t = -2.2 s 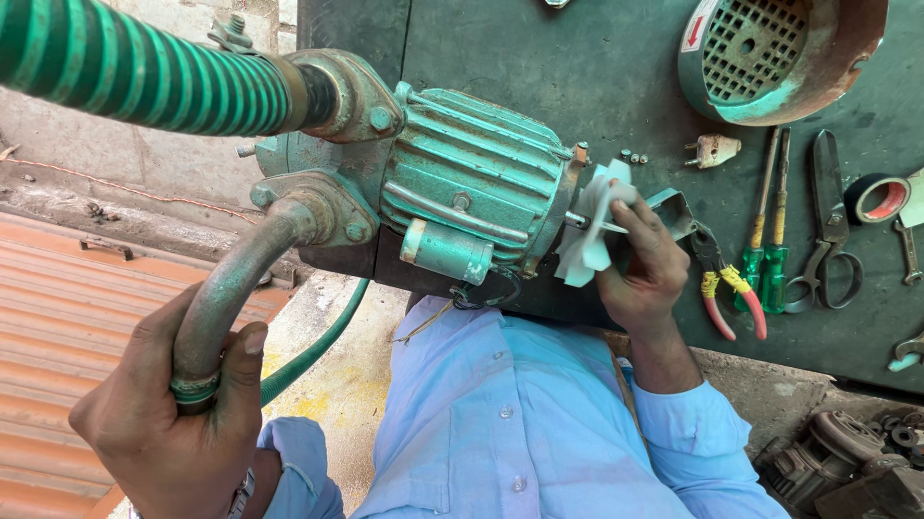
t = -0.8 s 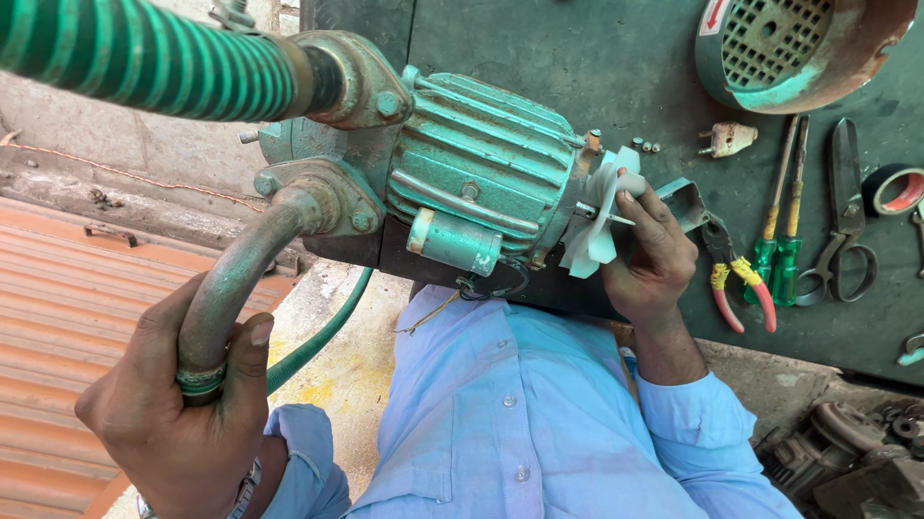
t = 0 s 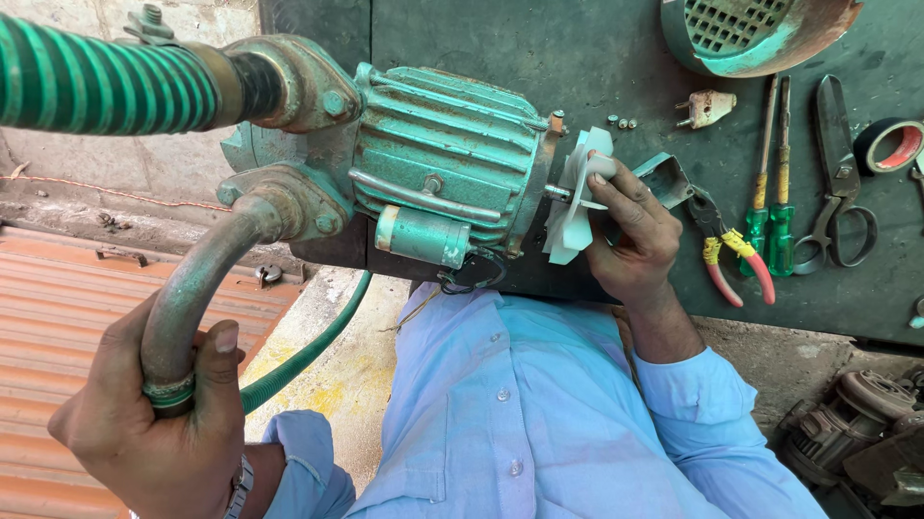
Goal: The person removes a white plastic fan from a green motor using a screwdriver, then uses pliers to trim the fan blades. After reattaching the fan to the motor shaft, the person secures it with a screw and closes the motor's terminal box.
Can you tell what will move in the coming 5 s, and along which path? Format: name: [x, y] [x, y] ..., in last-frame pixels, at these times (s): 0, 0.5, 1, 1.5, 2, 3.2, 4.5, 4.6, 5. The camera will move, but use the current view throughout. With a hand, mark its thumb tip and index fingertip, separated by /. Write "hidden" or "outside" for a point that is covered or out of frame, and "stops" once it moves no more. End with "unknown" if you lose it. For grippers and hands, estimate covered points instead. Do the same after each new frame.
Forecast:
left hand: [230, 315]/[180, 301] [236, 315]/[185, 306] [228, 315]/[181, 300] [227, 314]/[182, 307] [243, 318]/[195, 315] [252, 324]/[198, 315] [270, 339]/[209, 321] [266, 336]/[208, 321] [266, 336]/[213, 304]
right hand: [583, 214]/[591, 178] [575, 213]/[590, 176] [573, 215]/[593, 183] [785, 152]/[780, 98] [738, 126]/[725, 57] [732, 145]/[701, 73] [620, 187]/[585, 114] [629, 184]/[604, 105] [623, 190]/[587, 104]

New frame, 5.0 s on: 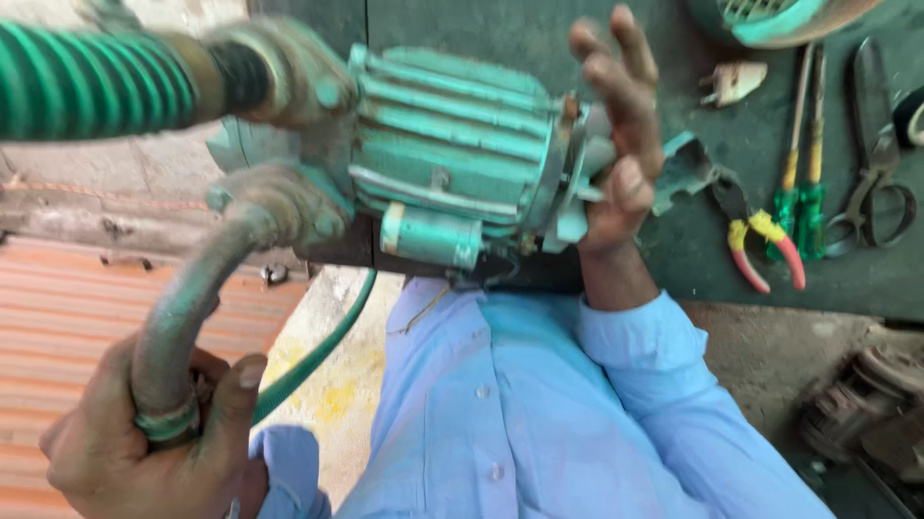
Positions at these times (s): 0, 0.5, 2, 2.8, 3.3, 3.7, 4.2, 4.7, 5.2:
green pump motor: [442, 144] [449, 146] [441, 156] [410, 166] [382, 186] [354, 202] [346, 205] [268, 253] [252, 274]
thin metal pin: hidden hidden [617, 210] [585, 192] [576, 192] [584, 199] [597, 202] [568, 197] [568, 200]
left hand: [258, 348]/[200, 317] [257, 345]/[201, 312] [266, 347]/[202, 324] [281, 351]/[208, 314] [287, 359]/[207, 308] [288, 375]/[204, 314] [291, 382]/[206, 321] [263, 399]/[155, 342] [252, 408]/[140, 349]
right hand: [628, 179]/[587, 88] [668, 178]/[642, 66] [643, 221]/[645, 218] [602, 195]/[615, 206] [591, 203]/[595, 207] [585, 198]/[601, 204] [594, 205]/[586, 201] [574, 189]/[575, 194] [592, 204]/[593, 206]

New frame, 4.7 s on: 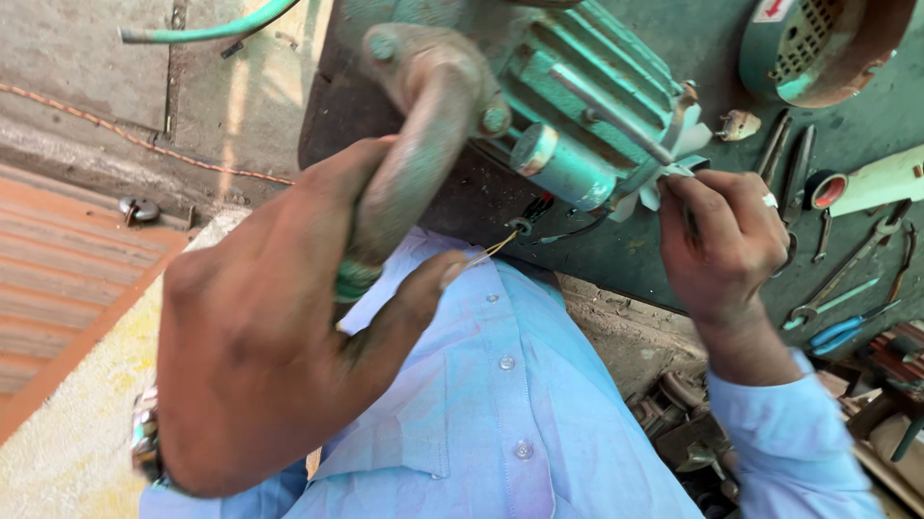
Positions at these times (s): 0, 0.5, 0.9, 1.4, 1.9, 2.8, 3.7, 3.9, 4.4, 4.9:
white plastic fan: [674, 154] [674, 154] [674, 154] [674, 154] [674, 154] [665, 174] [675, 166] [673, 160] [687, 143] [680, 159]
left hand: [455, 262]/[380, 143] [449, 266]/[370, 143] [455, 274]/[372, 146] [453, 280]/[363, 147] [475, 287]/[390, 154] [480, 292]/[396, 220] [485, 250]/[416, 197] [481, 252]/[415, 188] [624, 383]/[665, 349] [535, 376]/[536, 354]
right hand: [664, 171]/[676, 173] [672, 189]/[688, 187] [676, 178]/[690, 187] [680, 185]/[680, 186] [677, 186]/[680, 188] [685, 178]/[680, 184] [681, 184]/[680, 184] [683, 175]/[677, 177] [678, 169]/[678, 168] [668, 185]/[676, 183]

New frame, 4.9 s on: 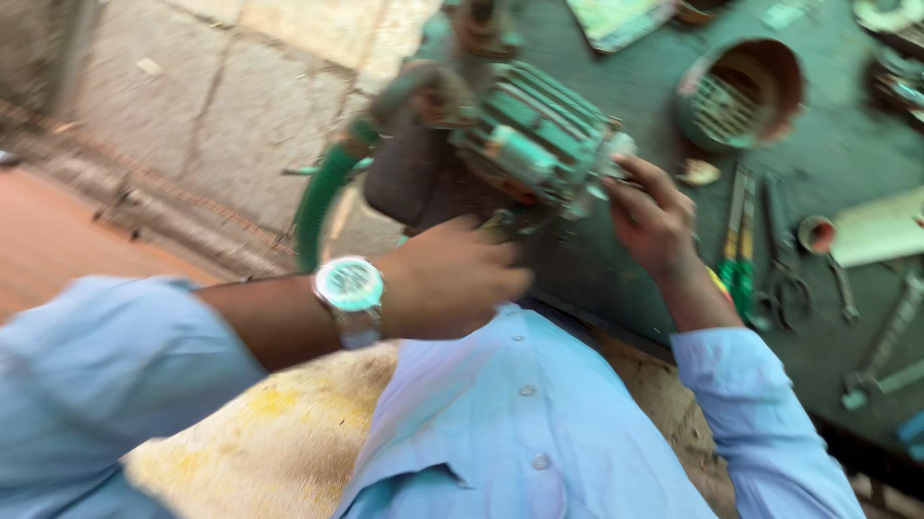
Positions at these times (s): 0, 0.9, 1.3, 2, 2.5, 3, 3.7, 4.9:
green pump motor: [531, 133] [482, 88] [481, 93] [484, 101] stops
white plastic fan: [609, 167] [601, 177] [603, 181] [585, 181] [586, 182] [590, 181] stops
red and yellow handled pliers: [689, 293] [689, 293] [690, 269] [650, 233] [633, 229] [637, 223] [627, 221] [628, 221]
left hand: [489, 307]/[491, 292] [554, 203]/[616, 132] [566, 202]/[591, 164] [561, 199]/[571, 170] [566, 194]/[580, 160] [565, 193]/[580, 163] [565, 200]/[577, 165] [567, 190]/[577, 165]
right hand: [608, 190]/[606, 181] [743, 282]/[755, 272] [669, 288]/[703, 270] [650, 255]/[658, 216] [631, 245]/[636, 208] [637, 236]/[643, 197] [630, 241]/[632, 206] [657, 267]/[632, 216]

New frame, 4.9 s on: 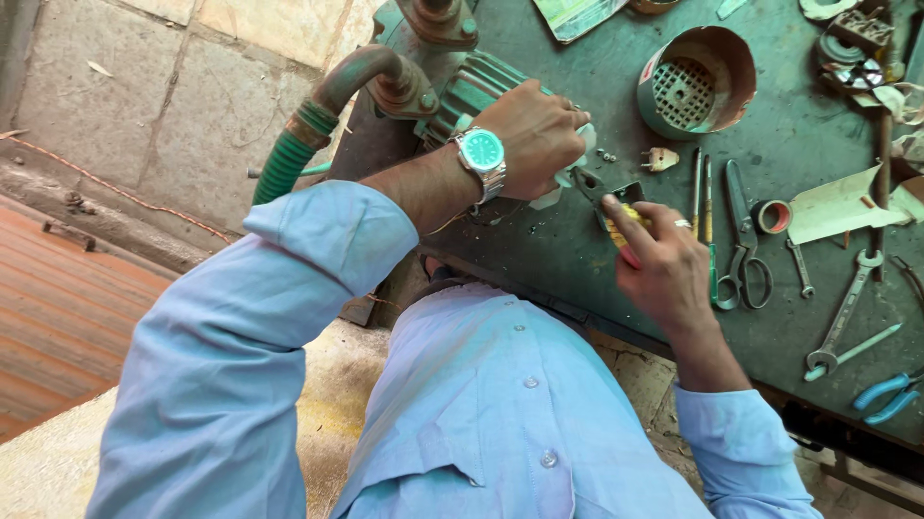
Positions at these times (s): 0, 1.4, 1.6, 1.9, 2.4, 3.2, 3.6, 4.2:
white plastic fan: [572, 164] [570, 179] [568, 180] [566, 184] [565, 184] [566, 176] stops
red and yellow handled pliers: [606, 206] [613, 205] [620, 206] [634, 225] [630, 221] [605, 212] stops
right hand: [635, 253]/[610, 202] [641, 240]/[613, 201] [639, 241]/[624, 202] [646, 246]/[650, 204] [641, 241]/[656, 197] [621, 243]/[614, 191] [622, 243]/[611, 192] [620, 247]/[606, 195]

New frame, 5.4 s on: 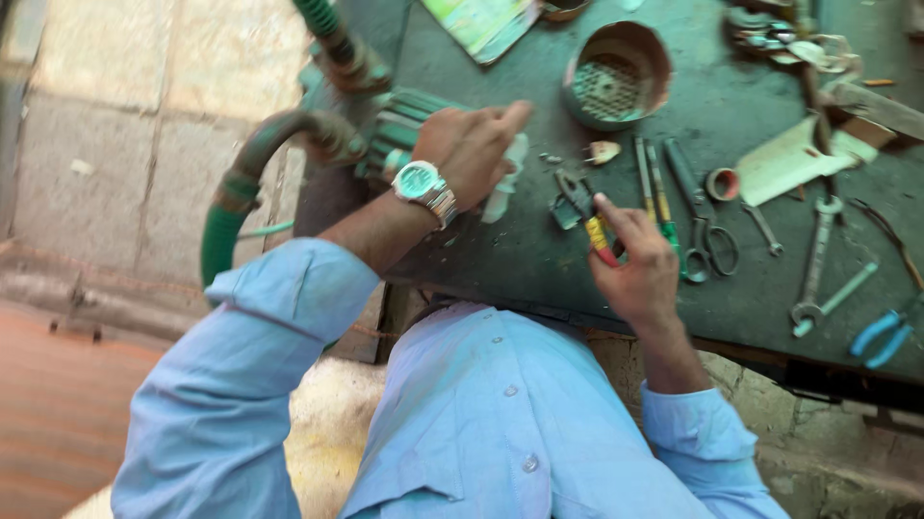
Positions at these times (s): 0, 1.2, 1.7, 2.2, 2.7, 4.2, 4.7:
green pump motor: [397, 127] [484, 172] [500, 174] [502, 170] [422, 128] [406, 132] [406, 130]
white plastic fan: [507, 179] [529, 192] [526, 197] [532, 185] [532, 185] [515, 182] [515, 181]
red and yellow handled pliers: [589, 216] [652, 268] stops
green handled screwdriver: [663, 205] [663, 205] [663, 205] [663, 205] [683, 185] [728, 210] [721, 240]
left hand: [508, 169]/[510, 124] [509, 140]/[486, 122] [522, 147]/[506, 128] [528, 147]/[504, 129] [529, 171]/[537, 135] [517, 166]/[508, 162] [501, 177]/[499, 181]
right hand: [597, 250]/[597, 194] [511, 223]/[530, 160] [540, 171]/[540, 149] [596, 161]/[570, 164] [669, 206]/[669, 191] [740, 233]/[768, 231] [749, 236]/[855, 215]

